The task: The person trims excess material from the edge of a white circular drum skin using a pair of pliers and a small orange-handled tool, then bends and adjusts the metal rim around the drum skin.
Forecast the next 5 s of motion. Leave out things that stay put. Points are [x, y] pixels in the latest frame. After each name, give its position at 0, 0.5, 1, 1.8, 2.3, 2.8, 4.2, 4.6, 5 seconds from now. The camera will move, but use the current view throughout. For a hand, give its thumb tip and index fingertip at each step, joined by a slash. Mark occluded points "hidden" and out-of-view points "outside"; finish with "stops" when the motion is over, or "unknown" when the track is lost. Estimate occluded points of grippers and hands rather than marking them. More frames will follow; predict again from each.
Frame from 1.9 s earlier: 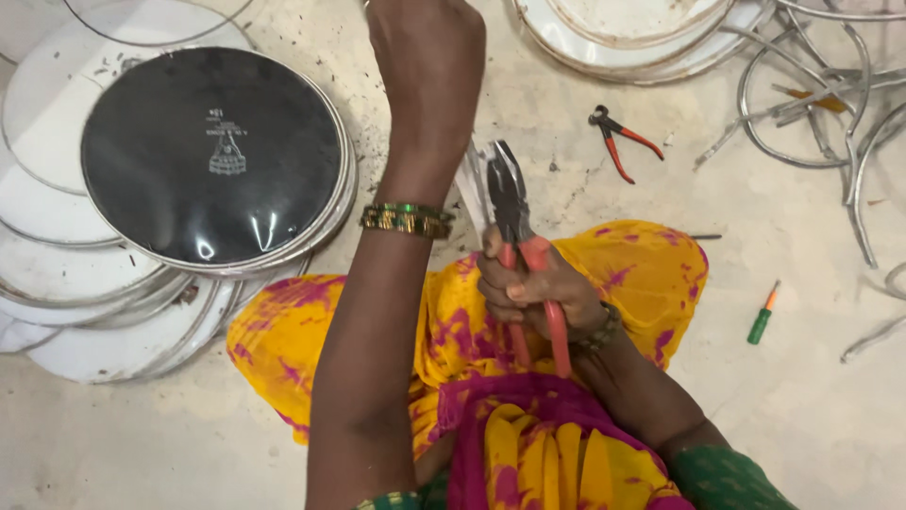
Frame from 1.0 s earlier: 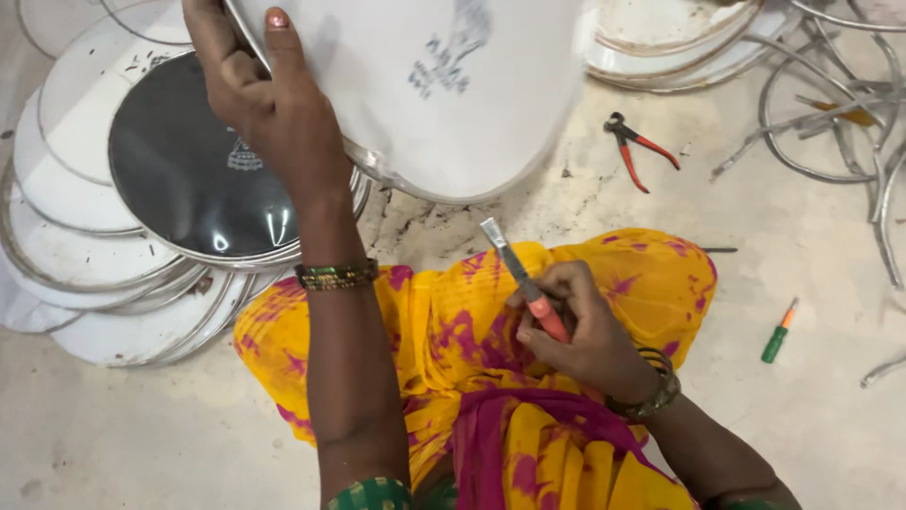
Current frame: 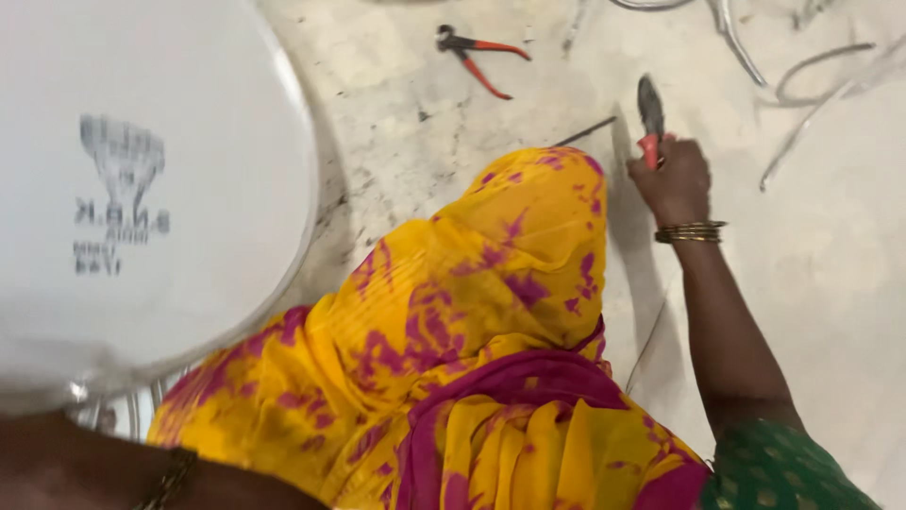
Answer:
white drum skin with metal rim: hidden hidden [241, 137] [167, 284] [198, 241] [257, 201] [276, 127] [216, 232] [284, 287]
large red-handled pliers: [651, 135] [687, 468] stops
small orange and green screwdriver: [653, 144] [653, 144] [672, 136] outside outside [8, 231] [82, 223] [120, 316] [259, 341]
right hand: [624, 159]/[644, 147] [588, 137]/[590, 138] [655, 149]/[673, 156] outside outside [144, 209]/[73, 174] [156, 197]/[118, 175] [203, 253]/[142, 221] [316, 284]/[268, 270]

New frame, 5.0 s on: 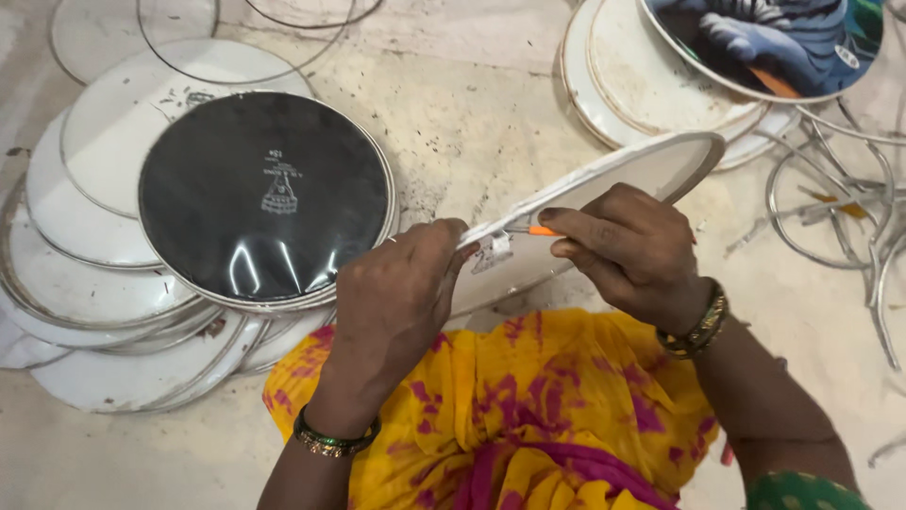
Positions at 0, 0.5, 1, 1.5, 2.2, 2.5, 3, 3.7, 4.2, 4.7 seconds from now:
white drum skin with metal rim: [559, 227] [607, 256] [609, 241] [623, 234] [464, 213] [532, 131] [614, 125] [558, 191] [572, 200] [568, 194]
small orange and green screwdriver: [552, 231] [622, 303] [718, 268] [733, 174] [520, 210] [512, 320] [614, 278] [663, 234] [624, 243] [607, 274]
left hand: [471, 249]/[455, 239] [518, 300]/[508, 270] [513, 273]/[507, 255] [508, 269]/[502, 251] [445, 191]/[421, 147] [424, 220]/[422, 180] [414, 257]/[412, 192] [494, 294]/[497, 251] [505, 303]/[511, 258] [510, 310]/[510, 262]
right hand: [554, 246]/[551, 215] [642, 332]/[627, 288] [706, 287]/[717, 252] [719, 183]/[730, 173] [506, 237]/[501, 218] [497, 333]/[452, 277] [603, 301]/[580, 263] [610, 223]/[598, 176] [587, 212]/[574, 195] [567, 212]/[573, 209]

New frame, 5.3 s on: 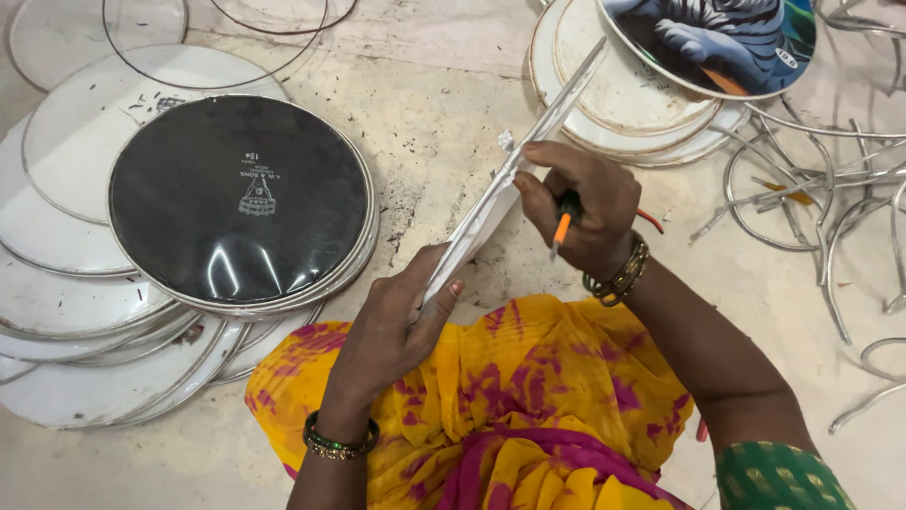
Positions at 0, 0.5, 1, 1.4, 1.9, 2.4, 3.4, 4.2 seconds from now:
white drum skin with metal rim: [507, 177] [505, 184] [488, 162] [466, 167] [374, 161] [508, 163] [410, 174] [328, 188]
large red-handled pliers: [702, 428] [702, 428] [702, 428] [702, 428] [702, 428] [786, 357] [605, 392] [542, 401]
small orange and green screwdriver: [565, 222] [548, 218] [542, 227] [772, 248] [760, 262] [784, 404] stops
left hand: [461, 288]/[461, 250] [457, 294]/[457, 250] [425, 280]/[427, 250] [391, 257]/[386, 233] [369, 230]/[355, 219] [444, 221]/[444, 198] [412, 312]/[425, 289] [395, 321]/[412, 295]
right hand: [519, 179]/[530, 161] [518, 181]/[532, 181] [509, 243]/[528, 224] [756, 256]/[754, 247] [753, 266]/[755, 267] [699, 407]/[738, 413] [696, 466]/[643, 433] [700, 445]/[651, 380]

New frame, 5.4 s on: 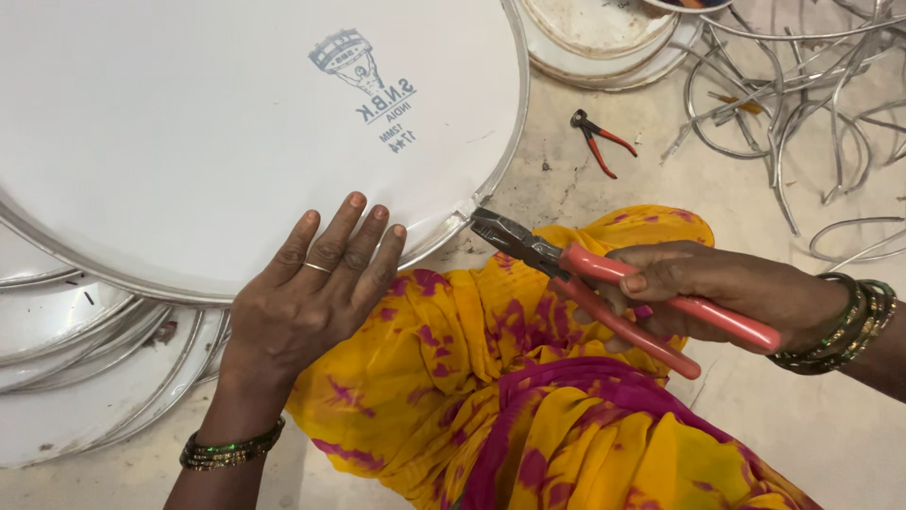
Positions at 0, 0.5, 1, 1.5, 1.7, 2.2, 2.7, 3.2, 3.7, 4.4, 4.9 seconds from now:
white drum skin with metal rim: [248, 113] [261, 125] [244, 127] [256, 134] [265, 128] [410, 148] [398, 143] [197, 56] outside outside outside
large red-handled pliers: [573, 269] [578, 265] [564, 261] [558, 259] [557, 267] [560, 246] [548, 285] [486, 234] [513, 162] [571, 156] [572, 155]
left hand: [377, 268]/[399, 227] [386, 268]/[401, 228] [393, 271]/[400, 226] [387, 264]/[396, 223] [388, 260]/[399, 219] [389, 277]/[336, 192] [206, 249]/[230, 229] [50, 225]/[10, 177] outside/[12, 44] [352, 173]/[367, 167] [330, 168]/[349, 162]
right hand: [628, 272]/[592, 293] [634, 268]/[604, 295] [615, 267]/[565, 285] [608, 270]/[582, 293] [588, 277]/[556, 283] [567, 305]/[547, 278] [540, 320]/[521, 285] [485, 272]/[482, 268] [492, 224]/[477, 200] [521, 217]/[494, 177] [520, 227]/[496, 181]

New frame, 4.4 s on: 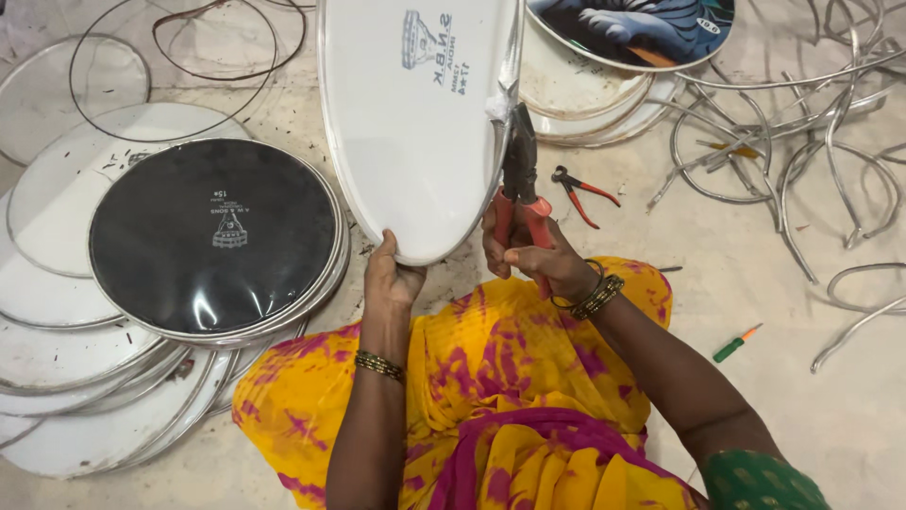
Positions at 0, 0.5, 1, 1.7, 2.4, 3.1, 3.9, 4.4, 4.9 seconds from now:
white drum skin with metal rim: [418, 85] [414, 76] [335, 90] [306, 130] [282, 156] [273, 163] [281, 163] [277, 164] [282, 158]
large red-handled pliers: [521, 203] [523, 203] [537, 220] [557, 238] [554, 245] [545, 253] stops
left hand: [386, 229]/[401, 223] [366, 226]/[384, 220] [257, 219]/[272, 204] [160, 234]/[186, 215] [112, 237]/[143, 224] [138, 257]/[158, 268] [197, 258]/[169, 267] [114, 262]/[149, 258] [117, 234]/[158, 232]
right hand: [511, 257]/[489, 224] [511, 266]/[492, 228] [529, 285]/[491, 215] [563, 291]/[531, 235] [568, 298]/[531, 258] [554, 290]/[554, 259] [563, 302]/[563, 300] [566, 292]/[560, 292] [547, 286]/[530, 275]

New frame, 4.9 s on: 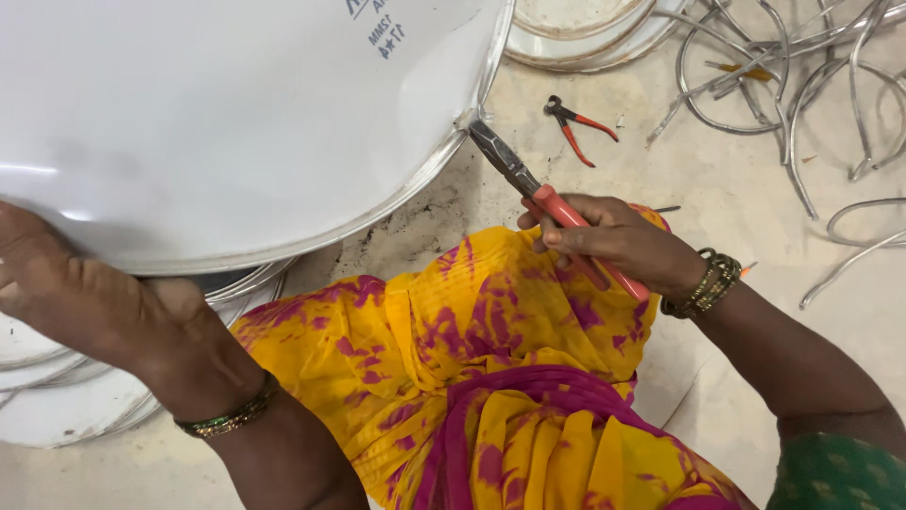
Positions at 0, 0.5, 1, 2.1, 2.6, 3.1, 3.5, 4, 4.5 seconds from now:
white drum skin with metal rim: [205, 92] [202, 91] [127, 87] [173, 114] [181, 122] [169, 109] [169, 93] [155, 76] [308, 35]
large red-handled pliers: [544, 198] [514, 195] [499, 188] [530, 207] [535, 205] [516, 183] [486, 202] [480, 208] [491, 196]
left hand: outside/[55, 201] [8, 237]/[46, 227] [59, 251]/[61, 211] outside outside outside outside [102, 243]/[118, 215] [282, 210]/[300, 203]
right hand: [549, 238]/[529, 223] [515, 245]/[501, 194] [501, 236]/[467, 188] [545, 292]/[526, 247] [554, 281]/[515, 218] [519, 228]/[513, 152] [483, 251]/[478, 223] [489, 276]/[464, 245] [514, 280]/[467, 243]

